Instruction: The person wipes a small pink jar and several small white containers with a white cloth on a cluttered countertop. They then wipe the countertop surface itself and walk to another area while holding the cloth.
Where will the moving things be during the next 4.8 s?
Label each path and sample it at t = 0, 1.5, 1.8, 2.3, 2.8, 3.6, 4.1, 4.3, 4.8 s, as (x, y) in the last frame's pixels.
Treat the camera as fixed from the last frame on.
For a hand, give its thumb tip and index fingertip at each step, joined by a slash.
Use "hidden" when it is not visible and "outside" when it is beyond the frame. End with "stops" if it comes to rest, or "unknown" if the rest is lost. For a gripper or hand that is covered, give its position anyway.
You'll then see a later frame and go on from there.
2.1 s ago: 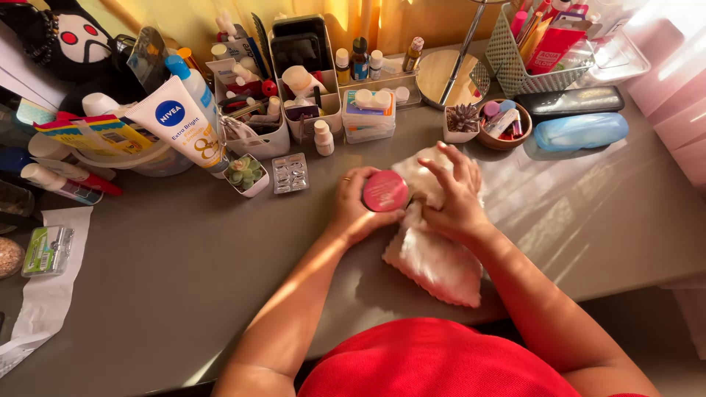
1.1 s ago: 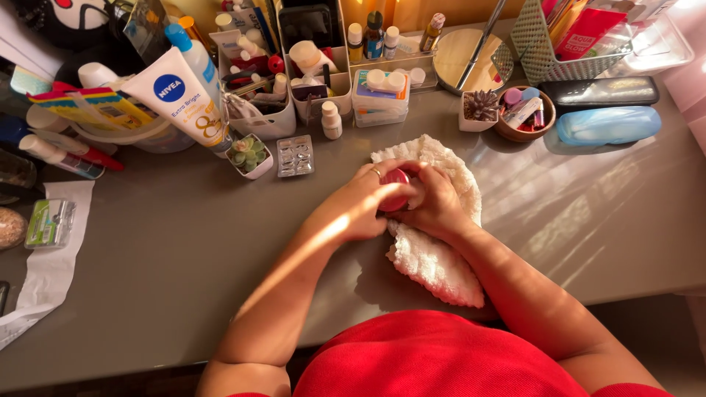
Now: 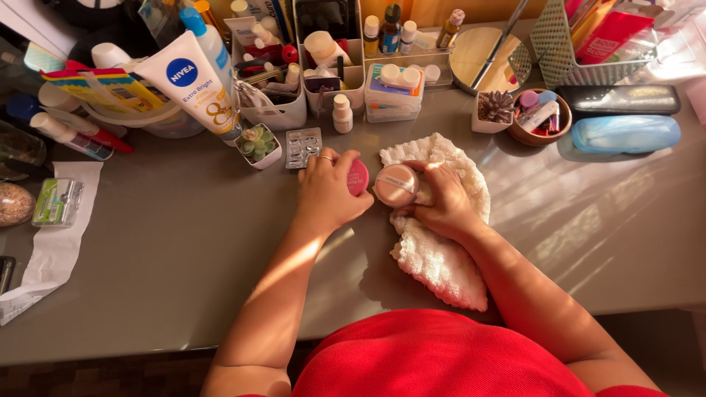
small powder jar: (396, 189) (396, 187) (396, 188) (403, 191) (396, 191) (402, 191) (405, 194) (406, 193) (411, 197)
round pink jar lid: (354, 176) (354, 186) (354, 186) (354, 186) (361, 180) (400, 184) (404, 189) (405, 188) (410, 193)
peach powder puff: (395, 184) (370, 164) (375, 168) (401, 184) (395, 186) hidden hidden hidden hidden
left hand: (363, 194)/(355, 157) (358, 154)/(362, 153) (366, 158)/(367, 160) (397, 181)/(394, 187) (364, 189)/(374, 160) (410, 206)/(395, 166) (412, 212)/(385, 168) (417, 206)/(379, 186) (401, 230)/(393, 180)

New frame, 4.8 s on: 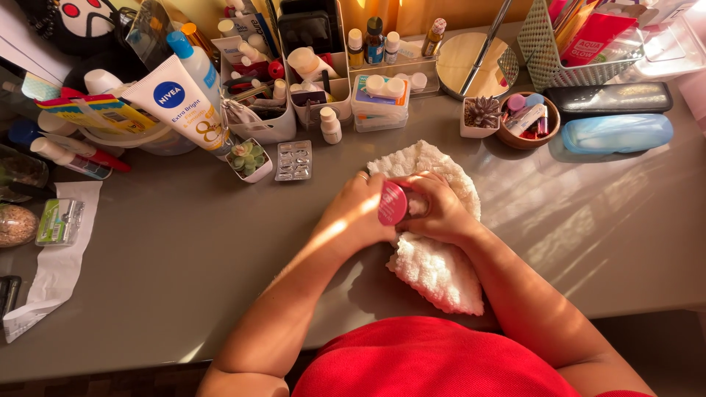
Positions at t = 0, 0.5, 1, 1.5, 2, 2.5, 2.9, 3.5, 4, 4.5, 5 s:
white fluffy cloth: (437, 257) (439, 258) (440, 258) (441, 253) (440, 253) (440, 253) (441, 253) (442, 244) (420, 202) (440, 242) (454, 259)
small powder jar: (399, 204) (396, 193) (402, 207) (405, 202) (404, 201) (403, 206) (404, 205) (418, 160) (404, 144) (441, 114) (439, 115)
round pink jar lid: (390, 203) (393, 188) (397, 205) (399, 203) (398, 202) (398, 205) (395, 206) (413, 157) (401, 139) (439, 108) (439, 110)
left hand: (390, 238)/(381, 188) (423, 195)/(372, 190) (395, 232)/(412, 189) (404, 229)/(412, 185) (410, 224)/(409, 181) (386, 237)/(418, 215) (399, 237)/(401, 183) (410, 184)/(426, 132) (400, 164)/(410, 113) (433, 134)/(450, 86) (428, 127)/(444, 100)
right hand: (393, 232)/(393, 183) (397, 226)/(406, 182) (394, 227)/(404, 188) (410, 225)/(404, 180) (401, 230)/(405, 183) (400, 231)/(396, 189) (403, 234)/(397, 190) (421, 219)/(431, 164) (400, 149)/(425, 122) (415, 196)/(433, 171) (438, 229)/(454, 205)

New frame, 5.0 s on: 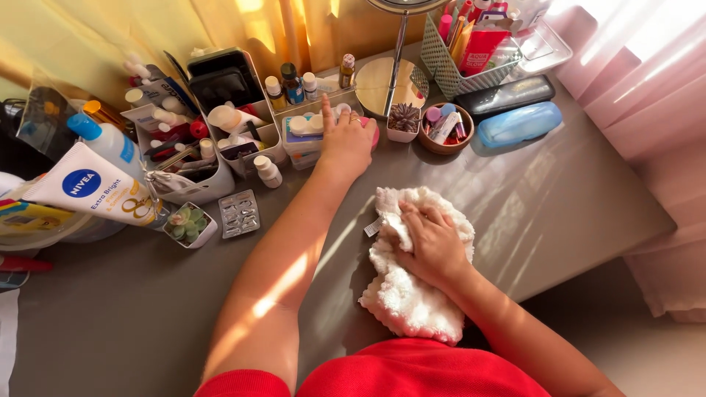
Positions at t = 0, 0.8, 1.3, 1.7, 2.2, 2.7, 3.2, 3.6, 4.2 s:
white fluffy cloth: (417, 270) (365, 257) (361, 332) (356, 262) (371, 286) (354, 260) (406, 260) (477, 263) (428, 241)
small powder jar: (371, 137) (355, 142) stops
round pink jar lid: (370, 132) (355, 132) stops
left hand: (364, 150)/(372, 123) (263, 225)/(271, 208) (277, 260)/(285, 246) (281, 270)/(286, 256) (281, 268)/(287, 257) (285, 268)/(287, 253) (373, 245)/(371, 220) (397, 233)/(389, 208) (392, 242)/(387, 204)
right hand: (395, 246)/(404, 220) (325, 225)/(313, 196) (330, 313)/(324, 291) (326, 222)/(325, 197) (345, 262)/(347, 237) (322, 225)/(320, 196) (394, 222)/(399, 197) (477, 231)/(485, 216) (388, 188)/(401, 182)

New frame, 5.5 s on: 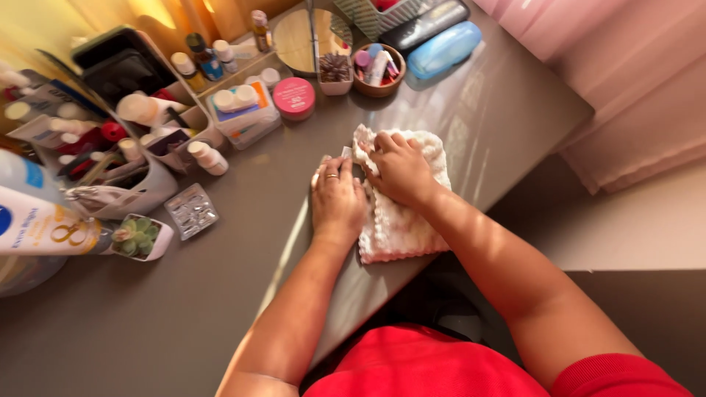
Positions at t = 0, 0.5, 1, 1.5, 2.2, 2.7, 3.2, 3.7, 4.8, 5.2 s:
white fluffy cloth: (400, 204) (473, 178) (467, 191) (460, 203) (462, 215) (468, 202) (470, 202) (472, 201) (473, 201) (479, 192)
left hand: (357, 182)/(350, 160) (357, 185)/(350, 161) (355, 184)/(349, 161) (356, 183)/(350, 159) (436, 146)/(435, 146) (462, 121)/(461, 126) (460, 124)/(459, 126) (456, 122)/(459, 123) (462, 127)/(463, 129) (449, 116)/(454, 112)
right hand: (365, 170)/(370, 157) (467, 124)/(471, 112) (455, 135)/(463, 139) (443, 162)/(449, 162) (463, 167)/(468, 153) (473, 151)/(479, 140) (475, 150)/(480, 139) (475, 149)/(481, 139) (476, 149)/(481, 140) (465, 137)/(468, 124)

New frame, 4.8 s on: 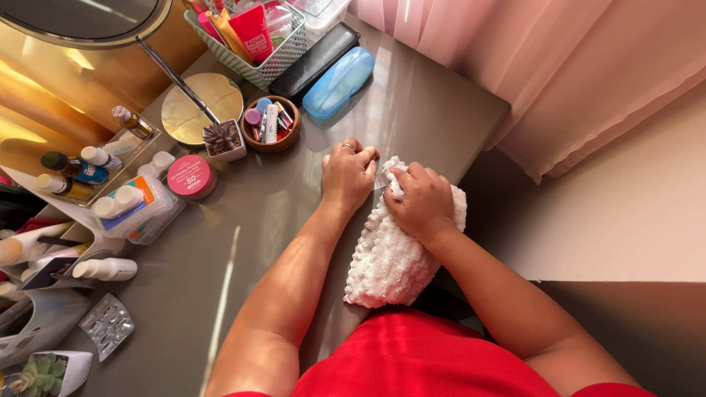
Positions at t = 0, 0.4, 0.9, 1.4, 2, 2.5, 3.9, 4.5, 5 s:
white fluffy cloth: (398, 239) (404, 227) (417, 235) (420, 202) (422, 196) (409, 179) (406, 219) (436, 216) (461, 174)
left hand: (373, 162)/(376, 162) (358, 153)/(363, 147) (357, 151)/(361, 145) (359, 150)/(363, 145) (358, 148)/(360, 144) (355, 150)/(358, 145) (349, 147)/(353, 142) (338, 179)/(347, 172) (332, 189)/(341, 184)
right hand: (387, 185)/(393, 172) (375, 175)/(377, 158) (397, 200)/(395, 180) (394, 154)/(394, 142) (395, 151)/(391, 139) (388, 136)/(381, 114) (381, 194)/(371, 170) (446, 178)/(443, 165) (473, 135)/(474, 117)

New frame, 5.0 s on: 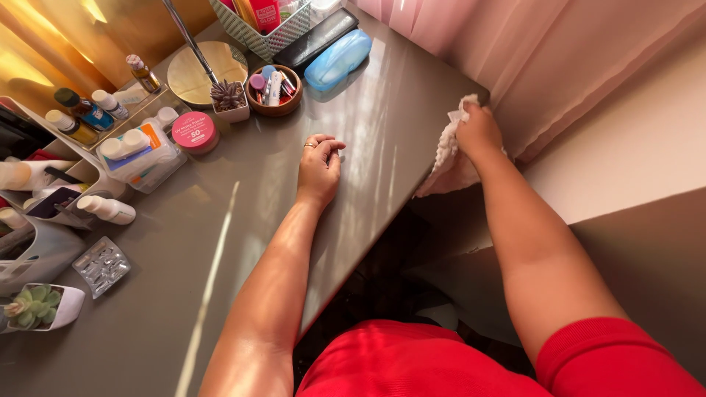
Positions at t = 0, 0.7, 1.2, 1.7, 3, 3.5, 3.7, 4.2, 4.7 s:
white fluffy cloth: (450, 157) (359, 253) (264, 281) (380, 216) (395, 202) (385, 205) (359, 225) (244, 325) (272, 307)
left hand: (335, 154)/(344, 150) (294, 190)/(301, 180) (138, 283)/(143, 271) (249, 228)/(251, 223) (311, 188)/(311, 185) (298, 200)/(296, 186) (269, 225)/(259, 208) (120, 379)/(111, 356) (182, 285)/(189, 266)
right hand: (462, 119)/(463, 105) (293, 288)/(293, 274) (189, 341)/(189, 327) (343, 163)/(338, 154) (353, 197)/(344, 187) (338, 218)/(321, 208) (301, 249)/(297, 241) (148, 378)/(156, 366) (192, 319)/(198, 308)

